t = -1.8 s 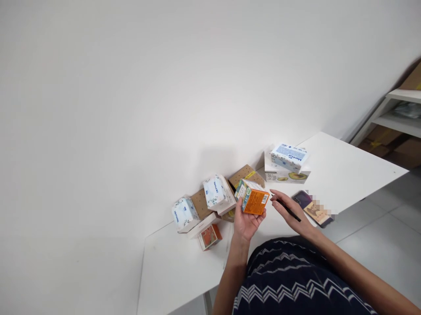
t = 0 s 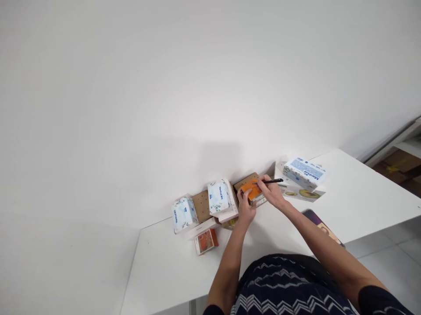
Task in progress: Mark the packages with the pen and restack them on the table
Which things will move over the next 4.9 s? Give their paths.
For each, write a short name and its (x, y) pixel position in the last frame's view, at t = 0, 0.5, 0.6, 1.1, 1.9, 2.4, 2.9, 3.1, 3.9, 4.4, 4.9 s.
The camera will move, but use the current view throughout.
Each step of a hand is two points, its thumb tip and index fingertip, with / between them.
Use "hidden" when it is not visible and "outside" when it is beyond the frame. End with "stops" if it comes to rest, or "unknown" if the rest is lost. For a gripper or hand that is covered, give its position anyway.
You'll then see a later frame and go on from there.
small orange box: (251, 190) (249, 193) (249, 193) (249, 193) (251, 192) (255, 192) (249, 187) (246, 182) (240, 178) stops
black pen: (269, 182) (262, 181) (260, 179) (258, 181) (273, 176) (288, 218) stops
left hand: (258, 200)/(251, 190) (256, 199)/(252, 189) (256, 199)/(252, 189) (256, 199)/(251, 190) (256, 200)/(251, 191) (256, 201)/(252, 191) (252, 198)/(248, 186) (248, 192)/(244, 181) (246, 186)/(241, 175) (276, 237)/(289, 235) (273, 238)/(285, 236)
right hand: (258, 180)/(258, 185) (253, 182)/(253, 186) (253, 181)/(253, 187) (252, 182)/(253, 186) (262, 177)/(262, 184) (290, 226)/(289, 229) (288, 229)/(288, 229) (288, 229)/(287, 229) (289, 228)/(291, 228) (332, 195)/(342, 191) (305, 183)/(318, 166)

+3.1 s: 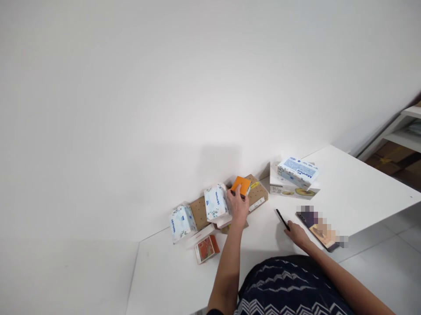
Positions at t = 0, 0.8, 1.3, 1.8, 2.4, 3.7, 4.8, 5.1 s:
black pen: (283, 220) (283, 218) (283, 220) (283, 220) (283, 220) (283, 220) (287, 217) (292, 217)
blue and white floral package: (297, 171) (297, 171) (297, 171) (296, 171) (297, 179) (271, 234) (254, 235) (261, 228)
left hand: (245, 196)/(240, 185) (242, 190)/(236, 179) (275, 240)/(286, 236) (271, 241)/(283, 238) (264, 230)/(266, 223) (272, 246)/(253, 220) (260, 246)/(252, 229) (265, 240)/(261, 224)
right hand: (287, 229)/(287, 229) (288, 228)/(290, 228) (326, 193)/(335, 188) (300, 182)/(311, 164) (303, 186)/(310, 176) (280, 223)/(265, 232) (283, 217)/(287, 223) (285, 215)/(286, 215)

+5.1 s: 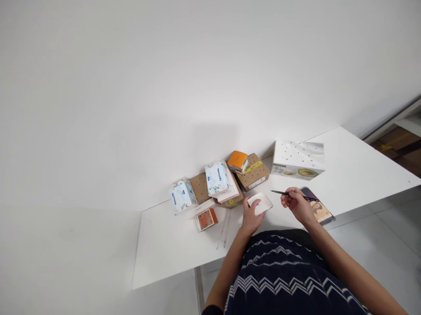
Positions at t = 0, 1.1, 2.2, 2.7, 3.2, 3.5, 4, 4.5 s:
black pen: (293, 195) (274, 203) (279, 194) (291, 193) (282, 196) stops
smartphone with purple picture case: (318, 206) (318, 206) (318, 206) (318, 206) (318, 206) (318, 206) (313, 202) (306, 204)
left hand: (263, 214)/(260, 201) (256, 202)/(252, 198) stops
right hand: (287, 193)/(287, 193) (261, 199)/(259, 199) (264, 193)/(265, 198) (279, 192)/(278, 196) (279, 204)/(283, 207) (280, 202)/(284, 207) (302, 203)/(311, 194) (303, 198)/(303, 195)

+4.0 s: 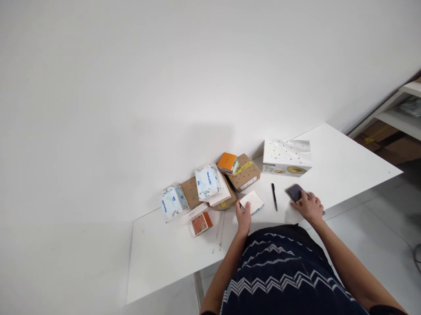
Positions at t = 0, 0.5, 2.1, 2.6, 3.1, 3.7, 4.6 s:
smartphone with purple picture case: (303, 199) (295, 202) (258, 222) (264, 217) (282, 218) (296, 207) (309, 199)
right hand: (294, 200)/(301, 191) (294, 195)/(294, 192) (262, 205)/(247, 211) (265, 203)/(250, 206) (279, 202)/(262, 206) (288, 195)/(270, 195) (308, 192)/(296, 190)

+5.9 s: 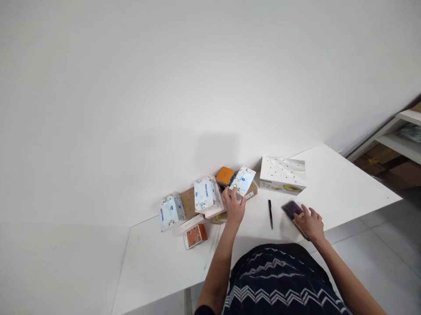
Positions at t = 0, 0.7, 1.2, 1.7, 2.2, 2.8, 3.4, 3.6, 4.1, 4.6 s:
black pen: (270, 214) (270, 214) (270, 214) (270, 214) (270, 214) (273, 214) (275, 214) (274, 212) (288, 224) (284, 211)
white dotted box with avocado picture: (283, 174) (283, 174) (288, 188) (291, 225) (287, 244) (259, 223) (254, 219) (254, 219) (254, 214) (254, 206)
left hand: (243, 196)/(238, 189) (260, 206)/(262, 199) (274, 205)/(264, 190) (264, 249)/(260, 231) (257, 264)/(255, 251) (244, 240)/(238, 232) (239, 232)/(232, 223) (239, 232)/(232, 224) (240, 229)/(235, 222) (241, 221)/(237, 215)
right hand: (296, 213)/(302, 206) (297, 176)/(300, 177) (309, 191)/(304, 187) (318, 228)/(316, 213) (313, 242)/(309, 228) (279, 219)/(275, 212) (277, 217)/(275, 217) (275, 217)/(274, 215) (283, 227)/(279, 218) (278, 216)/(273, 210)

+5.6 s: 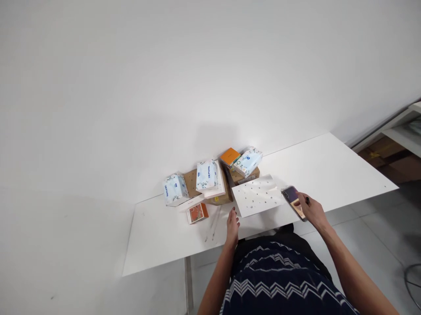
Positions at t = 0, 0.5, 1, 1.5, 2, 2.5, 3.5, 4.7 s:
black pen: (307, 201) (288, 199) (300, 203) (286, 204) (287, 201) (286, 200) (307, 189) (276, 197)
white dotted box with avocado picture: (258, 196) (258, 197) (263, 201) (260, 204) (260, 203) (260, 203) (260, 200) (259, 199)
left hand: (232, 210)/(234, 208) (237, 211)/(236, 208) (243, 214)/(240, 207) (253, 219)/(248, 211) (246, 212)/(240, 205) (248, 212)/(240, 205) (271, 223)/(269, 207) (267, 210)/(266, 197)
right hand: (298, 195)/(293, 196) (280, 200)/(281, 194) (288, 201)/(286, 197) (280, 204)/(278, 203) (280, 201)/(278, 197) (277, 202)/(277, 198) (297, 185)/(293, 185) (266, 192)/(266, 196)

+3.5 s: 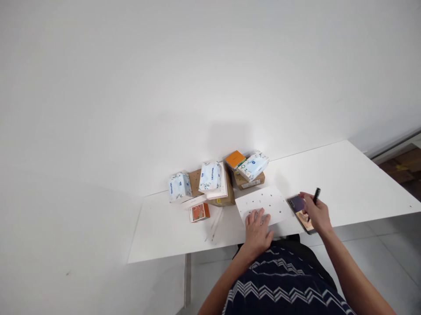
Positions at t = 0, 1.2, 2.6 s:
black pen: (314, 201) (280, 206) (286, 205)
left hand: (272, 232)/(271, 216) (270, 218)/(269, 204) (266, 216)/(266, 207)
right hand: (303, 195)/(300, 195) (270, 200)/(269, 204) (289, 214)/(277, 201)

